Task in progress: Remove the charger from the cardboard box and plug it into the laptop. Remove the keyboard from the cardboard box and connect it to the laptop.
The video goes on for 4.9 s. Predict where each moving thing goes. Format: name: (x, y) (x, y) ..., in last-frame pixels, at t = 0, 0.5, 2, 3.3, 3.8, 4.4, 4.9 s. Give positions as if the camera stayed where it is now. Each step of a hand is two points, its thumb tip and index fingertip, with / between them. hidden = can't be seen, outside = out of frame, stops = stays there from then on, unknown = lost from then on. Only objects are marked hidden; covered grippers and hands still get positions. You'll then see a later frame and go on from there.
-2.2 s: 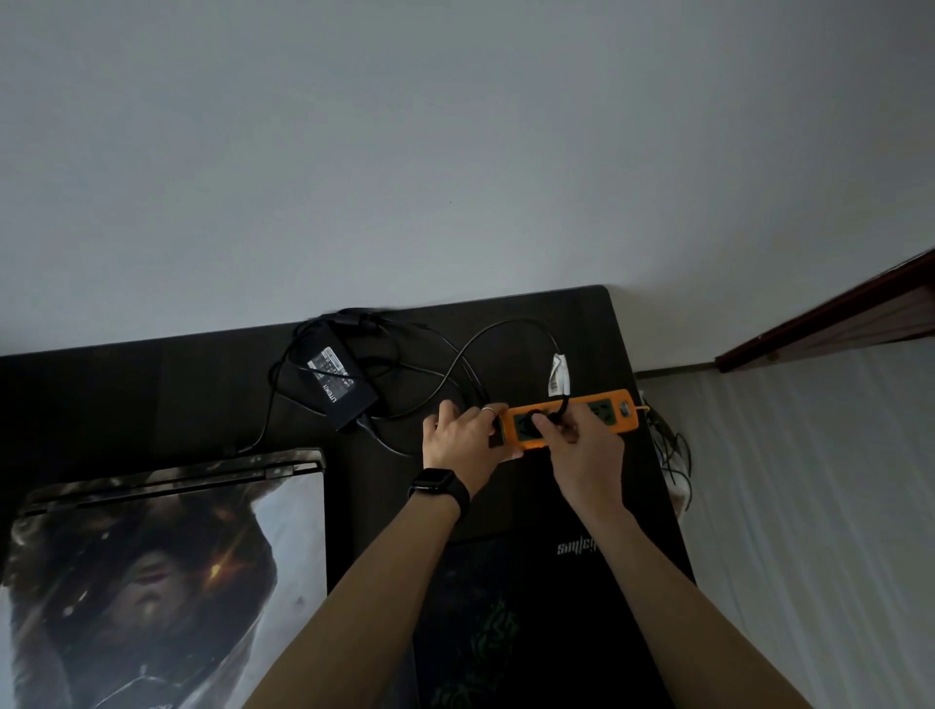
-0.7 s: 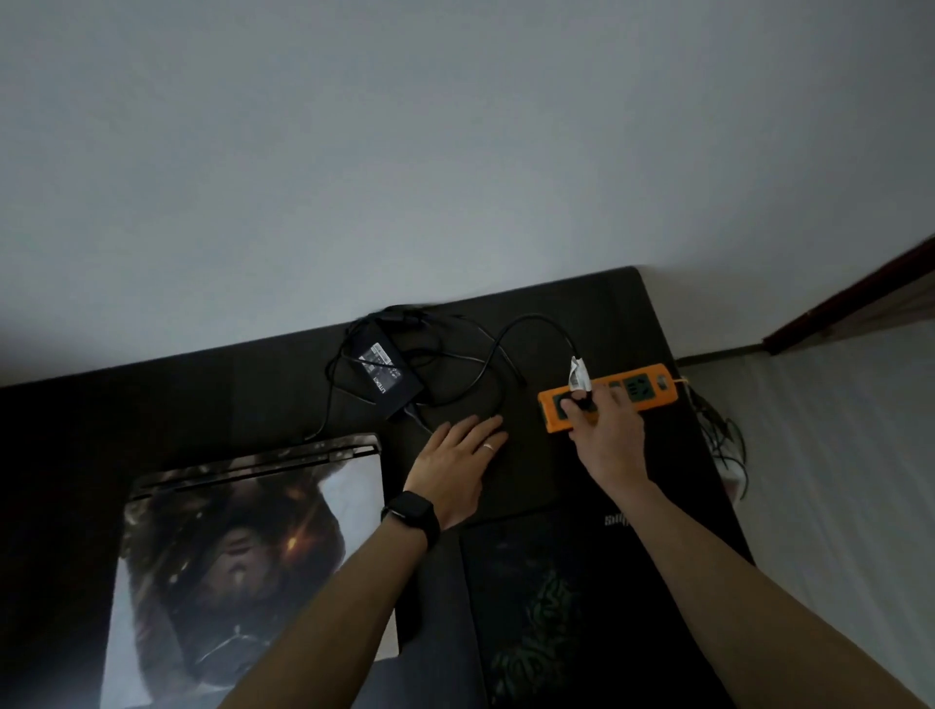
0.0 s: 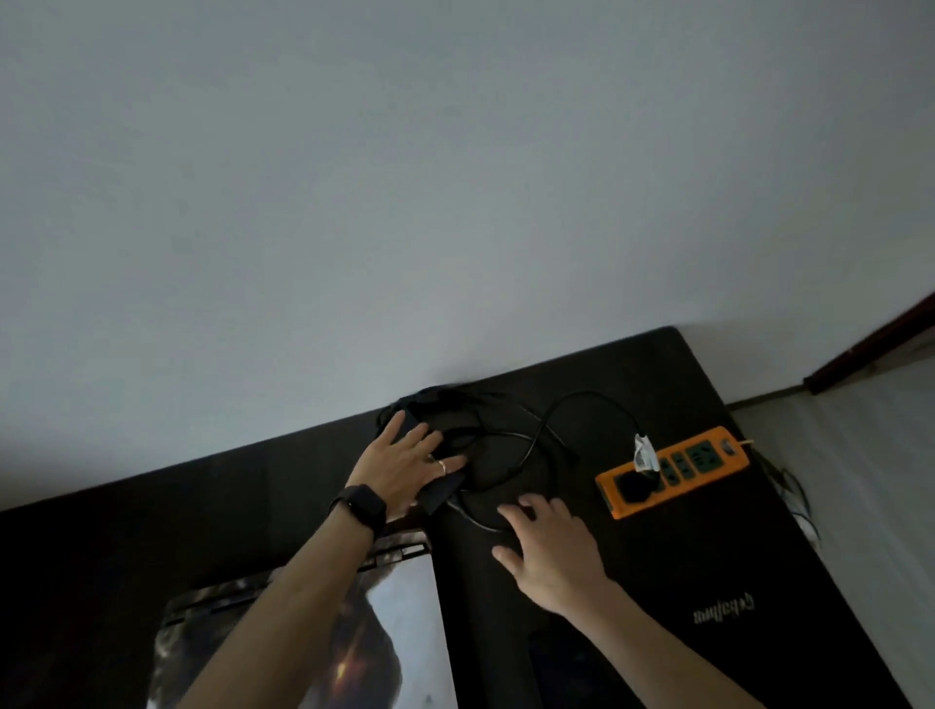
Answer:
black laptop charger with cable: (428, 465) (415, 467) (403, 458) stops
left hand: (425, 473)/(465, 444) (420, 489)/(429, 426) (454, 628)/(422, 564) outside unknown
right hand: (495, 537)/(500, 499) (518, 457)/(524, 401) (597, 589)/(596, 522) outside unknown

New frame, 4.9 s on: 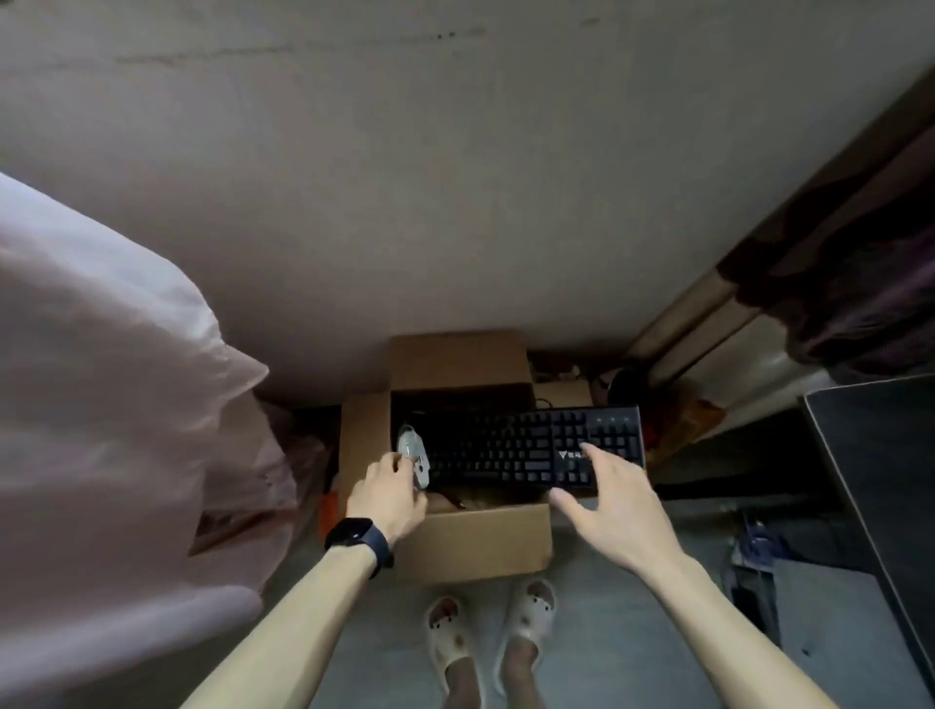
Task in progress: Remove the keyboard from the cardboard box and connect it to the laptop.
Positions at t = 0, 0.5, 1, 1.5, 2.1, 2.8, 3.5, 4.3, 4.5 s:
black wired keyboard: (523, 447) (534, 450) (533, 493) (634, 550) outside outside outside outside outside
white wired mouse: (413, 455) (419, 457) (425, 460) (475, 498) (645, 599) outside outside outside outside
left hand: (420, 489)/(409, 461) (428, 415)/(409, 395) (416, 405)/(421, 406) (460, 336)/(478, 337) unknown
right hand: (553, 485)/(585, 439) (540, 453)/(570, 401) (550, 488)/(582, 455) (668, 561)/(730, 550) outside unknown

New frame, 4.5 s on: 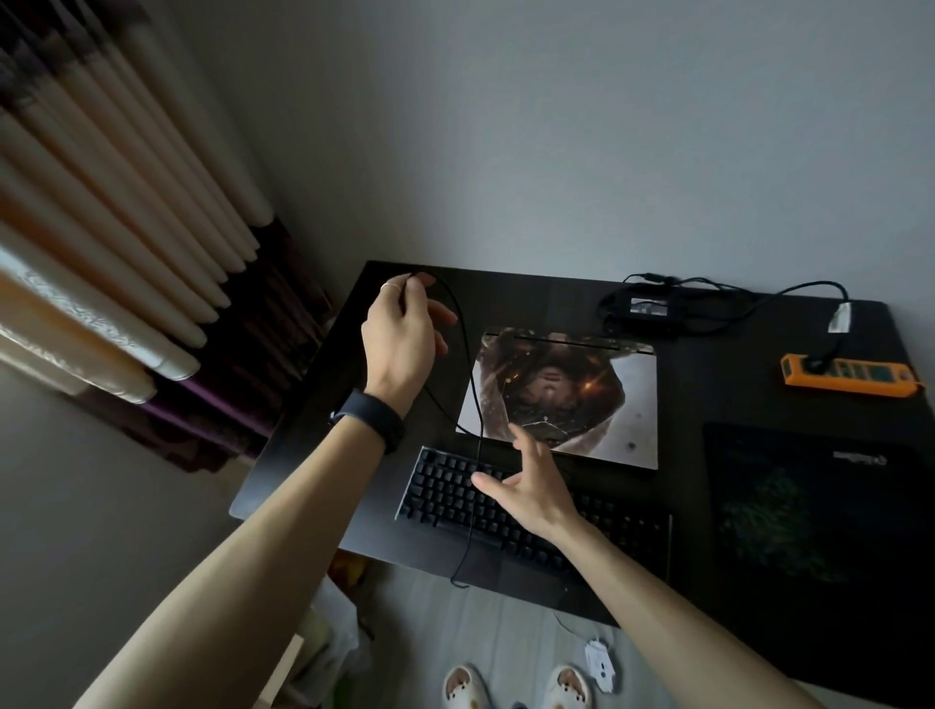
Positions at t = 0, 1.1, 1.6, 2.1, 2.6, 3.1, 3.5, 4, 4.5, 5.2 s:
left hand: (410, 280)/(429, 284) (397, 465)/(390, 486) (381, 385)/(374, 383) (407, 313)/(401, 304) (389, 292)/(395, 289) (351, 226)/(370, 239) (337, 208)/(352, 228) (357, 328)/(367, 329) (436, 366)/(440, 373) (450, 373)/(455, 370)
right hand: (474, 475)/(508, 423) (551, 394)/(550, 410) (529, 451)/(549, 462) (418, 360)/(415, 352) (416, 375)/(410, 391) (431, 430)/(431, 448) (427, 434)/(438, 449) (381, 415)/(385, 391) (464, 376)/(496, 347) (469, 400)/(502, 358)

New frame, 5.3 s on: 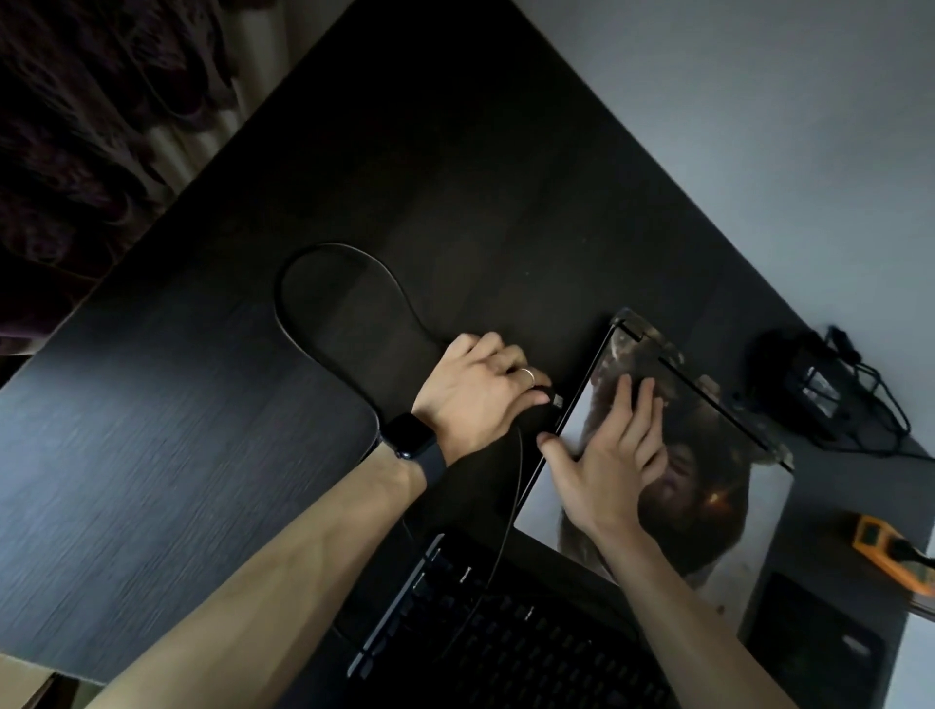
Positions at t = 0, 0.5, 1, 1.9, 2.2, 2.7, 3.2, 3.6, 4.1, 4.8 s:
black wired keyboard: (533, 658) (533, 658) (533, 658) (533, 658) (533, 658) (533, 658) (533, 658) (533, 658) (533, 658) (553, 677)
left hand: (546, 391)/(545, 374) (545, 408)/(552, 392) (549, 415)/(546, 400) (523, 395)/(533, 387) (523, 394)/(534, 386) (532, 402)/(536, 393) (521, 458)/(525, 411) (460, 619)/(465, 568) (327, 545)/(396, 462) (477, 579)/(482, 549)
right hand: (539, 441)/(623, 387) (539, 442)/(622, 385) (536, 458)/(625, 383) (536, 451)/(626, 381) (544, 461)/(616, 378) (541, 476)/(621, 375) (554, 476)/(617, 404) (528, 662)/(565, 583) (535, 678)/(565, 602) outside/(653, 705)

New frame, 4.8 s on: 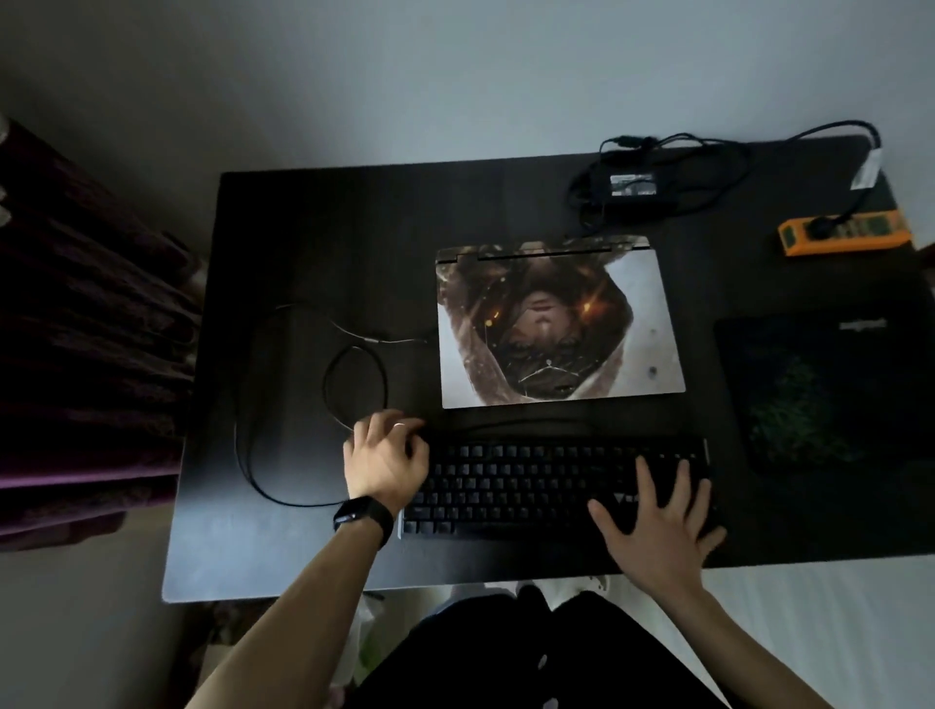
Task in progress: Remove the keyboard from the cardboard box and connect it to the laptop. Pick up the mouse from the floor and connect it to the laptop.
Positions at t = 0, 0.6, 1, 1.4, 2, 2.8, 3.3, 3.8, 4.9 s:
black wired keyboard: (555, 487) (573, 476) stops
white wired mouse: hidden (605, 553) (605, 553) (605, 553) (600, 562) (615, 616) outside outside outside
left hand: (417, 440)/(421, 428) (467, 466)/(439, 438) (543, 582)/(521, 532) (575, 683)/(563, 627) (541, 603)/(530, 575) (552, 614)/(542, 596) outside outside outside/(867, 454)
right hand: (593, 504)/(639, 463) (623, 506)/(658, 453) (684, 575)/(680, 526) (691, 687)/(690, 637) (599, 583)/(607, 554) (605, 609)/(602, 606) outside outside outside

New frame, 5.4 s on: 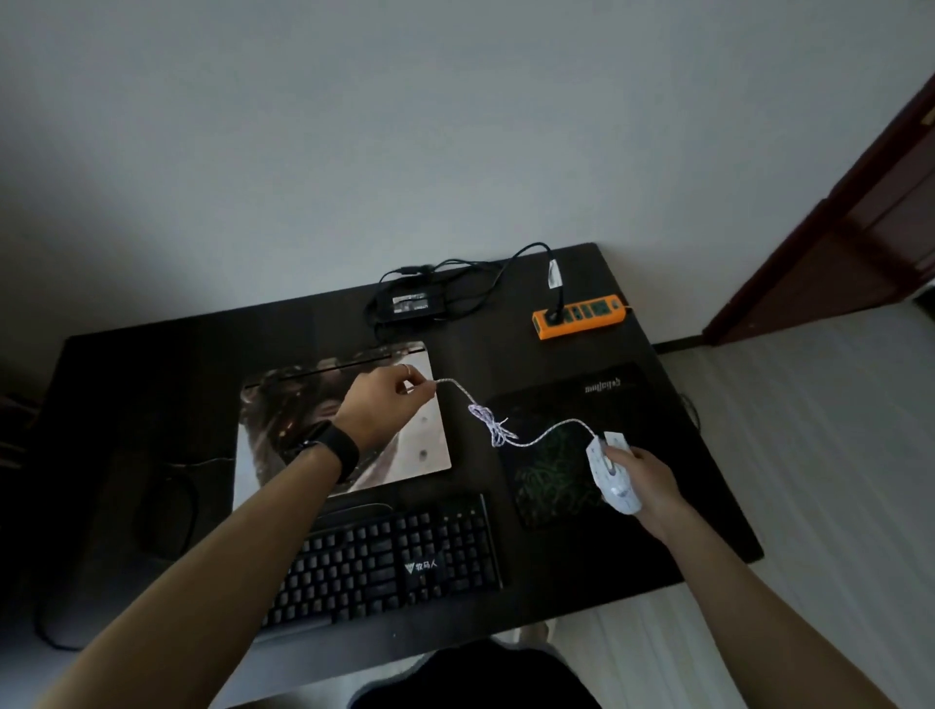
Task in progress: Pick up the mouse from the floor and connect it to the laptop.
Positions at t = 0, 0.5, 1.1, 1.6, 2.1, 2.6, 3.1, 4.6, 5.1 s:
left hand: (433, 384)/(425, 397) (485, 374)/(484, 391) (525, 399)/(521, 417) (450, 419)/(457, 421) (493, 400)/(496, 400) (480, 409)/(476, 415) (455, 429)/(403, 388) (430, 412)/(379, 367) (429, 411)/(378, 367)
right hand: (600, 448)/(601, 454) (605, 436)/(611, 446) (546, 394)/(545, 404) (579, 377)/(579, 388) (519, 407)/(512, 410) (501, 414)/(498, 414) (466, 384)/(466, 392) (445, 387)/(446, 393) (438, 359)/(438, 370)

